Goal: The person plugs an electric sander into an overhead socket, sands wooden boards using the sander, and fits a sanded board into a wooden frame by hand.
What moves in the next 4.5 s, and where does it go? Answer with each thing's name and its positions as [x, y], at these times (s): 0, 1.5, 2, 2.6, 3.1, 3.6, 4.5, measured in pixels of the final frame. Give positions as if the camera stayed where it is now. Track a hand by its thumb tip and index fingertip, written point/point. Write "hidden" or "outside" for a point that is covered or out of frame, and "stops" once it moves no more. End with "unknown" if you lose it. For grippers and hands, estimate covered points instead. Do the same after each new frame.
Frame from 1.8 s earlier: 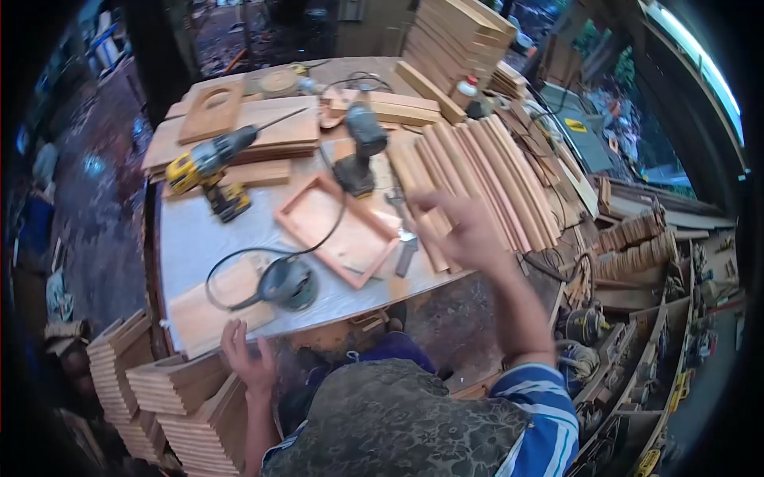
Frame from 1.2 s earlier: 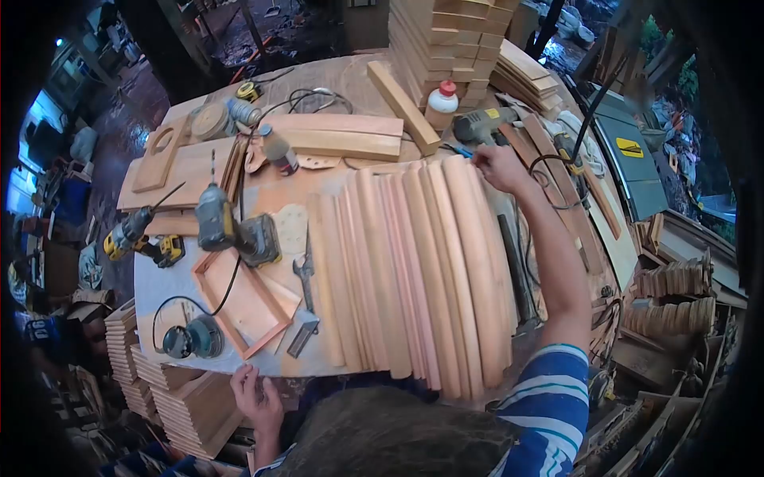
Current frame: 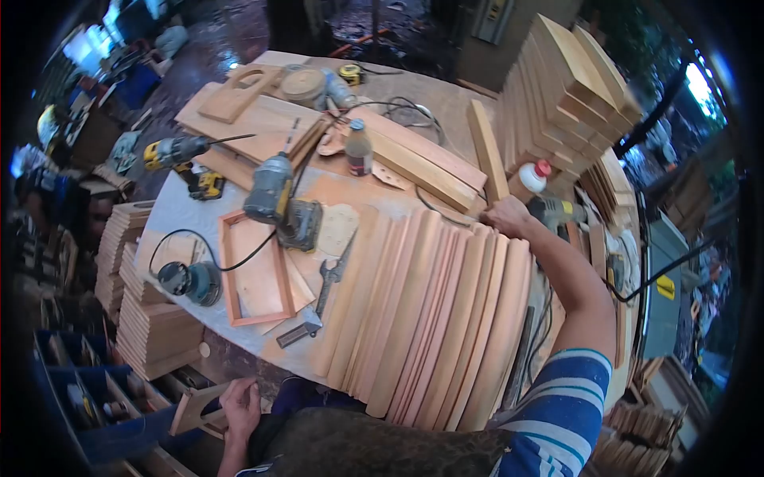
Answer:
black power cord with plug: [480, 218] [723, 126] [602, 214] [588, 431] [629, 330] [661, 409] [701, 389]
left hand: [250, 385]/[250, 381] [325, 360]/[324, 343] [615, 349]/[602, 274] [579, 179]/[580, 237] [555, 162]/[542, 156] [579, 374]/[578, 352] [652, 449]/[676, 423]

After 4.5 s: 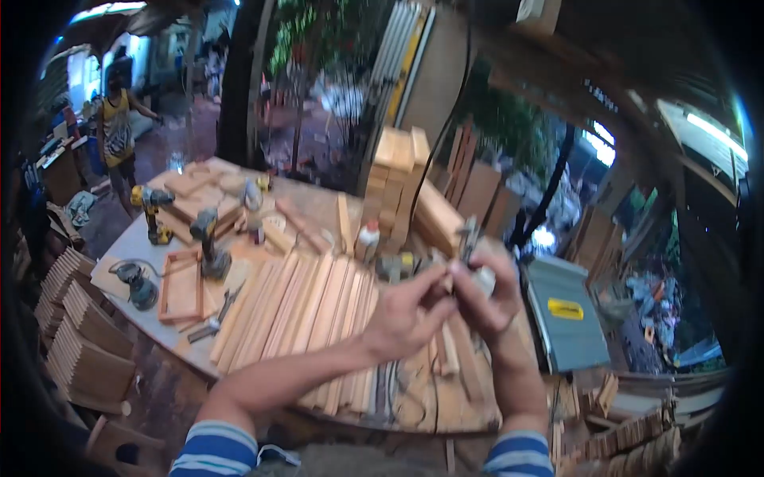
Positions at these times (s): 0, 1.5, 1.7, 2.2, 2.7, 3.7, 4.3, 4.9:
teal electric orbital sander: [136, 286] [136, 286] [136, 286] [136, 286] [140, 286] [141, 285] [112, 284] [110, 270]
black power cord with plug: [467, 242] [510, 140] [514, 96] [493, 81] [510, 53] hidden hidden hidden
left hand: [452, 305]/[451, 269] [256, 330]/[254, 320] [225, 335]/[224, 329] [157, 329]/[146, 326] [145, 270]/[128, 264] [143, 278]/[131, 265] [121, 351]/[112, 344] [116, 308]/[106, 283]
right hand: [457, 280]/[451, 268] [511, 129]/[501, 122] [502, 103]/[507, 88] [503, 85]/[498, 73] [505, 52]/[511, 59] [527, 40]/[529, 33] [135, 275]/[114, 282] [125, 277]/[125, 254]

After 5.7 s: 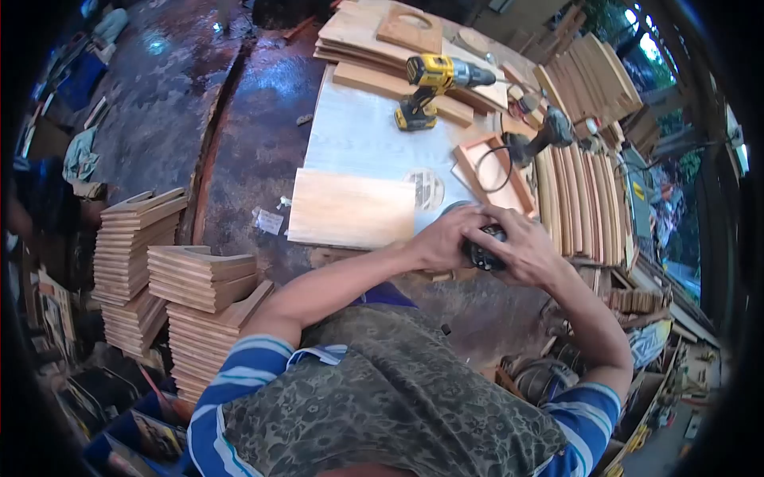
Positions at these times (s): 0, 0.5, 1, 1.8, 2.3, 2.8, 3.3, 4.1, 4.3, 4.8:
teal electric orbital sander: [475, 236] [490, 338] [396, 218] [391, 162] [390, 197] [399, 169] [371, 186] [300, 164] [296, 148] [296, 168]
left hand: [480, 258]/[492, 216] [304, 217]/[287, 205] [306, 200]/[290, 196] [318, 193]/[300, 172] [319, 191]/[302, 172] [316, 191]/[299, 172] [320, 192]/[300, 172] [317, 217]/[295, 188] stops
right hand: [495, 266]/[465, 228] [502, 355]/[521, 307] [409, 228]/[420, 190] [398, 157]/[403, 133] [400, 205]/[400, 178] [407, 172]/[412, 148] [380, 193]/[383, 166] [309, 159]/[309, 131] [304, 142]/[307, 114] [307, 168]/[308, 141]

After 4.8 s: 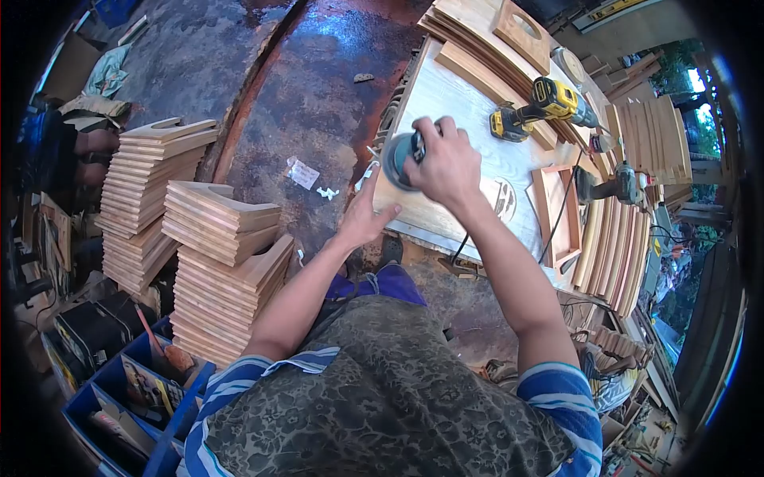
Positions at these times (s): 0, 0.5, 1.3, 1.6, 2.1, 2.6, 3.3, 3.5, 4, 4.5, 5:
teal electric orbital sander: [406, 157] [445, 158] [463, 197] [465, 179] [485, 201] [487, 212] [447, 189] [432, 191] [413, 210] [419, 197] [435, 179]
flat rectangular pale wooden board: [430, 194] [435, 191] [432, 186] [436, 189] [436, 187] [440, 190] [431, 185] [435, 184] [438, 179] [438, 174] [444, 170]
left hand: [401, 208]/[376, 166] [400, 206]/[377, 164] [421, 144]/[398, 114] [425, 147]/[400, 118] [420, 144]/[396, 117] [420, 144]/[403, 120] [416, 144]/[399, 119] [416, 143]/[398, 119] [412, 138]/[394, 127] [411, 136]/[388, 127] [410, 121]/[394, 130]
right hand: [412, 157]/[420, 127] [453, 153]/[463, 126] [470, 200]/[476, 173] [472, 182]/[479, 154] [491, 206]/[500, 183] [495, 214]/[507, 190] [454, 192]/[461, 164] [440, 197]/[445, 170] [420, 224]/[418, 192] [429, 207]/[428, 176] [439, 181]/[443, 155]

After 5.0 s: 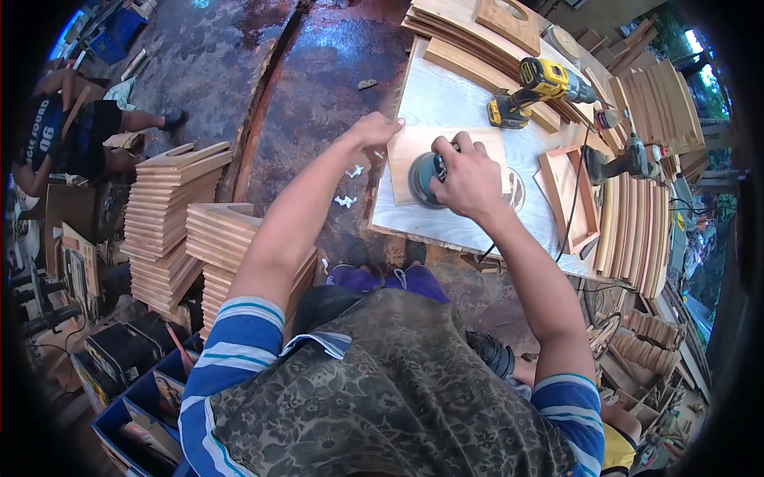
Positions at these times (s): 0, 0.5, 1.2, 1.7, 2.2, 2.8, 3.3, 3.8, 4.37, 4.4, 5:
teal electric orbital sander: [431, 176] [448, 136] [492, 149] [432, 135] [442, 150] [430, 179] [412, 127] [470, 142] [492, 202] [492, 206] [434, 206]
flat rectangular pale wooden board: [446, 166] [452, 163] [449, 168] [453, 169] [450, 165] [451, 164] [440, 169] [448, 175] [436, 186] stops
left hand: [405, 122]/[392, 133] [397, 141]/[388, 136] [397, 135]/[391, 127] [393, 137]/[388, 130] [394, 136]/[388, 132] [392, 137]/[392, 128] [407, 172]/[385, 150] [403, 172]/[384, 155] [389, 186]/[375, 179] [389, 186]/[375, 178] [380, 185]/[372, 181]
right hand: [435, 178]/[435, 151] [447, 129]/[450, 105] [495, 141]/[494, 123] [433, 123]/[425, 101] [444, 143]/[437, 125] [435, 184]/[428, 155] [416, 121]/[409, 90] [472, 135]/[477, 107] [497, 202]/[505, 177] [498, 206]/[506, 181] [432, 212]/[436, 185]

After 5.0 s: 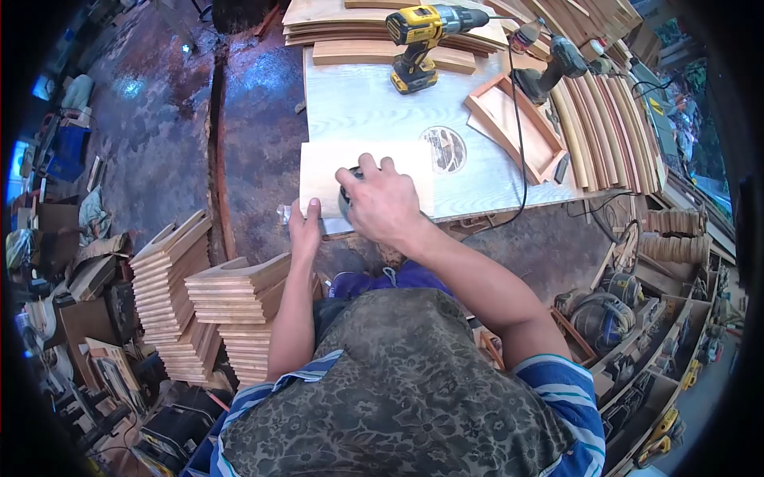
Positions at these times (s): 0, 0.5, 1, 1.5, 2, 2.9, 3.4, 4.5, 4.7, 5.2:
teal electric orbital sander: [355, 197] [460, 182] [496, 174] [377, 164] [341, 133] [392, 156] [380, 124] [340, 136] [332, 162] [339, 164]
flat rectangular pale wooden board: [366, 179] [368, 178] [373, 191] [349, 174] [355, 174] [353, 171] [352, 174] [362, 170] stops
left hand: [315, 198]/[310, 196] [308, 179]/[304, 181] [339, 246]/[349, 241] [335, 194]/[309, 197] [334, 191]/[313, 190] [321, 188]/[301, 184] [318, 191]/[301, 183] [325, 182]/[307, 168] stops
right hand: [355, 203]/[347, 177] [465, 182]/[464, 152] [509, 178]/[512, 139] [381, 162]/[370, 133] [341, 125]/[330, 102] [398, 151]/[396, 126] [381, 114]/[380, 89] [339, 126]/[331, 102] [335, 156]/[323, 130] [344, 162]/[333, 136]

